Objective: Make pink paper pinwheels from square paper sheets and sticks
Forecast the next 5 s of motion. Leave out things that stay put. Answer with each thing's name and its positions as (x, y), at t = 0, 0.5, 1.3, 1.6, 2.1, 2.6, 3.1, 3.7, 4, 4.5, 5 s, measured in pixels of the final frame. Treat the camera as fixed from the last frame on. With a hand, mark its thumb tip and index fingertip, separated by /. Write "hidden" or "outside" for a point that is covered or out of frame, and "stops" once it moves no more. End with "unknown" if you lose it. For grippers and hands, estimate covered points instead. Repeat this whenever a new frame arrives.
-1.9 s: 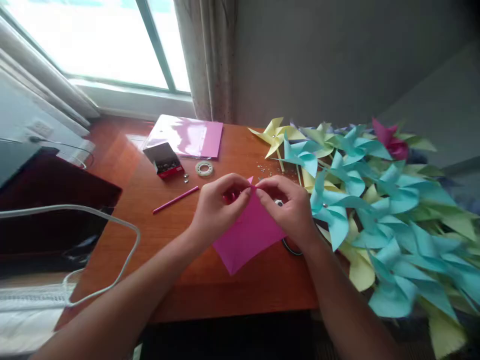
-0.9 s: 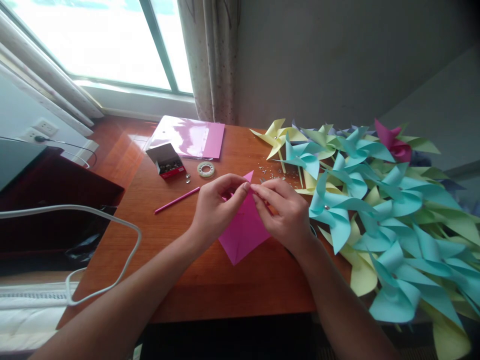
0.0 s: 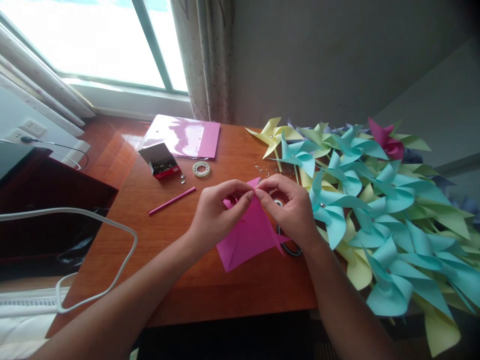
pink square paper with diagonal cuts: (245, 231) (245, 232) (244, 233) (244, 233) (240, 232) (238, 229) (238, 229) (235, 227) (238, 227) (239, 230) (236, 232)
black and white scissors: (279, 207) (279, 207) (280, 212) (291, 203) (277, 206) (273, 209) (272, 210) (277, 206) (295, 198) (298, 200) (293, 201)
right hand: (258, 192)/(256, 193) (260, 191)/(257, 192) (290, 232)/(292, 218) (297, 228)/(302, 205) (273, 231)/(277, 201) (273, 228)/(277, 204) (274, 230)/(278, 205) (274, 227)/(281, 204) (291, 219)/(292, 203) (302, 216)/(289, 209) (284, 215)/(286, 213)

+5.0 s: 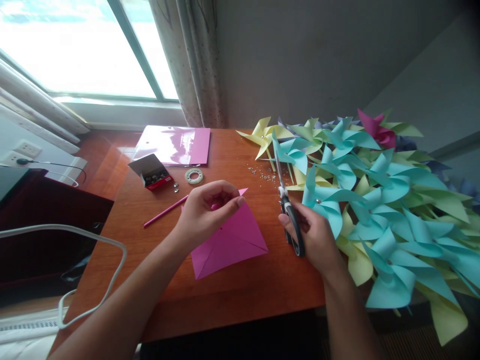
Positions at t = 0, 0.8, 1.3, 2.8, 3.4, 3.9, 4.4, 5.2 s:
pink square paper with diagonal cuts: (229, 238) (224, 244) (225, 239) (229, 239) (241, 206) (241, 205) (237, 206) (231, 240)
black and white scissors: (286, 201) (270, 206) (268, 208) (257, 208) stops
left hand: (247, 202)/(239, 204) (250, 202)/(238, 208) (244, 193)/(234, 200) (244, 197)/(241, 201) (221, 181)/(220, 180) (224, 179)/(216, 176) (216, 176)/(209, 173) (240, 203)/(239, 192)
right hand: (277, 216)/(281, 213) (274, 222)/(279, 215) (278, 223)/(279, 218) (243, 200)/(246, 203) (272, 181)/(276, 183) (274, 180)/(276, 182) (279, 177)/(277, 183) (241, 199)/(242, 196)

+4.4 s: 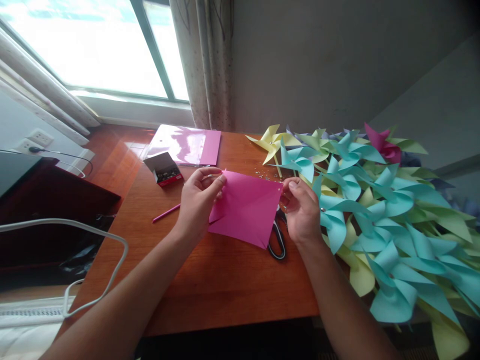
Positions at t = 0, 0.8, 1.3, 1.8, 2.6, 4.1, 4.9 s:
pink square paper with diagonal cuts: (246, 208) (238, 240) stops
left hand: (229, 178)/(221, 173) (249, 205)/(248, 194) (251, 207)/(252, 209) (251, 205)/(249, 209) (251, 201)/(250, 211) (253, 202)/(249, 206) (250, 205)/(249, 209)
right hand: (289, 183)/(286, 188) (251, 201)/(252, 199) (253, 200)/(251, 199) (254, 202)/(250, 202) (252, 201)/(252, 201) (251, 200)/(250, 202) (253, 203)/(250, 205)

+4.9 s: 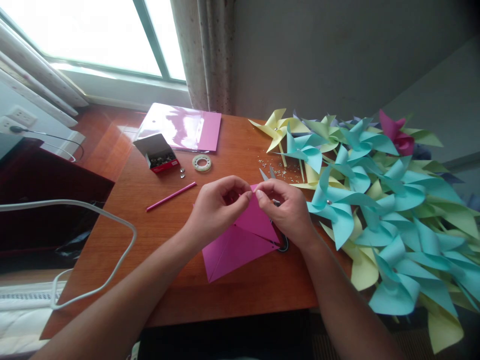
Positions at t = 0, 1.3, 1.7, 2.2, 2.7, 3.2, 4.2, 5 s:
right hand: (257, 193)/(253, 196) (256, 193)/(254, 195) (255, 196)/(249, 196) (256, 197)/(246, 193) (262, 190)/(253, 192) (258, 192)/(258, 192) (258, 191)/(257, 195) (284, 224)/(291, 207)

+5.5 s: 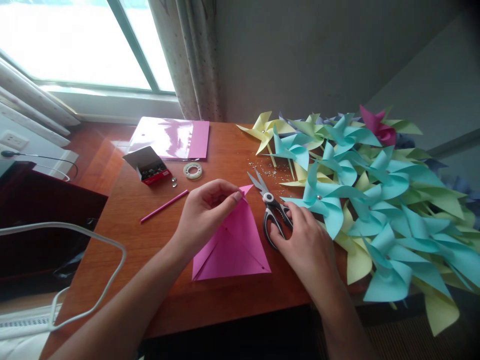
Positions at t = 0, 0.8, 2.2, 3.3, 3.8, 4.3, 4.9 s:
black and white scissors: (270, 203) (266, 209) (282, 202) (270, 199) (267, 199) (262, 201) (262, 201)
right hand: (277, 223)/(283, 203) (265, 229)/(268, 202) (270, 223)/(277, 199) (270, 215)/(279, 201) (269, 218)/(277, 200) (268, 221)/(275, 200) (246, 201)/(238, 187)

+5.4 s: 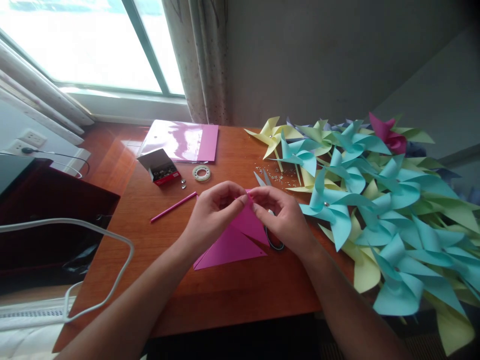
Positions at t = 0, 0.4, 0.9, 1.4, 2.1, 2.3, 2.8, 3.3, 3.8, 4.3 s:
pink square paper with diagonal cuts: (234, 234) (234, 234) (243, 215) (249, 208) (234, 208) (232, 217) (237, 238) (234, 224) (237, 229) (234, 231)
left hand: (254, 202)/(248, 202) (249, 194)/(245, 197) (226, 181)/(226, 182) (229, 182)/(225, 178) (223, 179)/(219, 178) (227, 180)/(225, 184) (246, 199)/(246, 201) (229, 185)/(229, 184) (235, 188)/(235, 189) (238, 191)/(238, 192)
right hand: (251, 205)/(245, 196) (253, 206)/(248, 198) (272, 186)/(274, 189) (284, 180)/(285, 183) (283, 181)/(279, 182) (268, 188)/(266, 188) (257, 195)/(252, 195) (259, 194)/(234, 215) (263, 188)/(241, 197) (265, 189)/(248, 191)

